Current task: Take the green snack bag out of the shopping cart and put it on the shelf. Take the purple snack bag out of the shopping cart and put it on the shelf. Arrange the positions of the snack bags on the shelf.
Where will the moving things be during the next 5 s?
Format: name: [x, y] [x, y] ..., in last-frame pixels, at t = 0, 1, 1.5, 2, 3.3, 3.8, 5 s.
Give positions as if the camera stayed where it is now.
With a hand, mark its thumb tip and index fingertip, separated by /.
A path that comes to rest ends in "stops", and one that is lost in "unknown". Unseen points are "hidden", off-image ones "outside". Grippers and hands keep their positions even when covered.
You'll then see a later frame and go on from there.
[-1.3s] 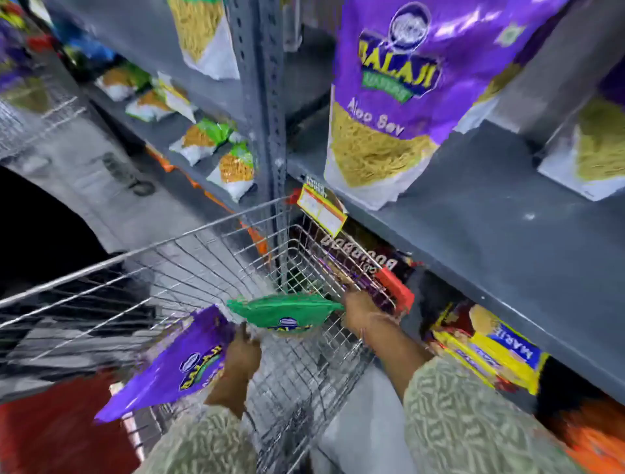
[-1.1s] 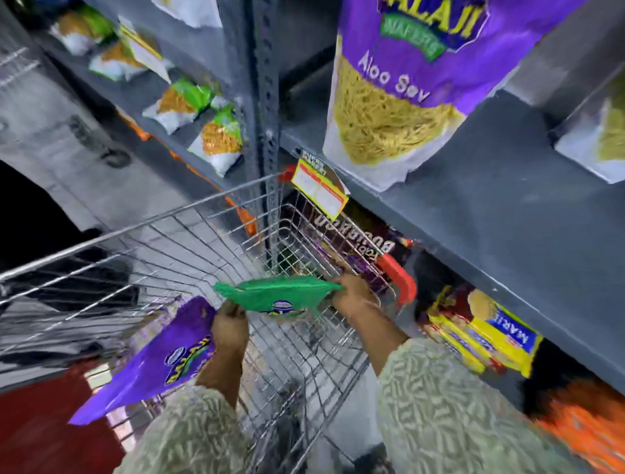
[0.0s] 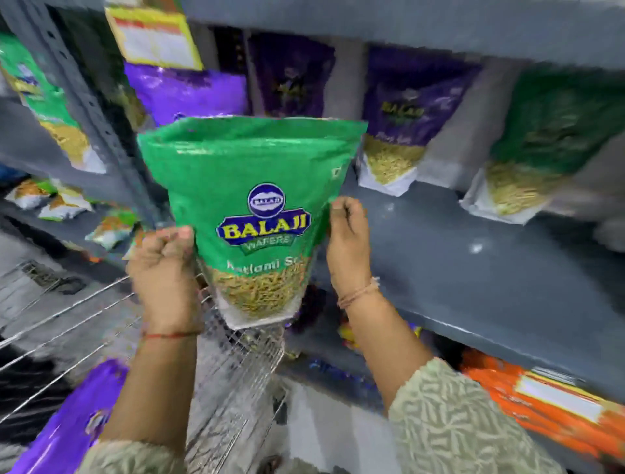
green Balaji Ratlami Sev bag: [256, 220] [607, 215] [533, 205] stops
purple Balaji Aloo Sev bag: [78, 425] [78, 425] [78, 425] [81, 426] [359, 160] [371, 161] [350, 185]
left hand: [188, 227]/[194, 231] [489, 198]/[495, 198] [189, 322]/[204, 334] [67, 461]/outside [305, 164]/[306, 161] [319, 158]/[326, 157] [307, 277]/[310, 243]
right hand: [332, 202]/[327, 204] outside [274, 298]/[286, 279] [141, 379]/[133, 374] [416, 174]/[414, 173] [418, 185]/[420, 179] [348, 287]/[369, 265]

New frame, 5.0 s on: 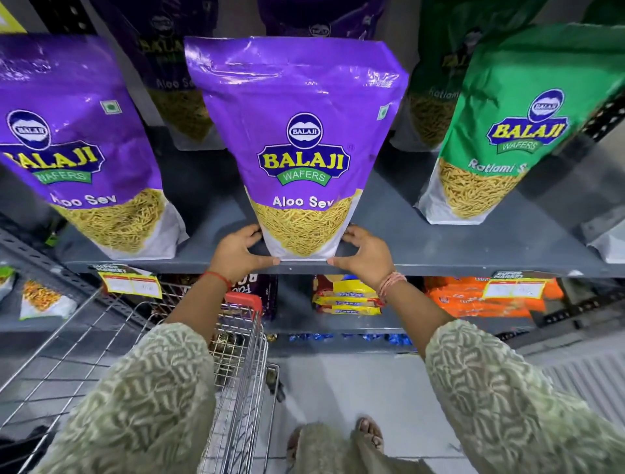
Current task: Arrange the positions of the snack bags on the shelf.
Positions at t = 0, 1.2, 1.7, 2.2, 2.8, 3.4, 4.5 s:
green Balaji Ratlami Sev bag: [513, 132] [524, 150] [525, 164] stops
purple Balaji Aloo Sev bag: [301, 151] [318, 165] stops
green Balaji Ratlami Sev bag: [610, 237] [610, 237] [610, 237] [610, 237] outside outside hidden
purple Balaji Aloo Sev bag: [68, 156] hidden hidden hidden hidden hidden [54, 159]
left hand: [278, 264]/[266, 226] [448, 251]/[421, 229] [458, 265]/[424, 235] [483, 295]/[451, 263] [616, 263]/[585, 228] [618, 265]/[588, 227] [144, 259]/[92, 231]
right hand: [326, 261]/[338, 231] [479, 248]/[484, 223] [483, 262]/[492, 232] [591, 286]/[608, 262] outside outside [153, 258]/[179, 206]

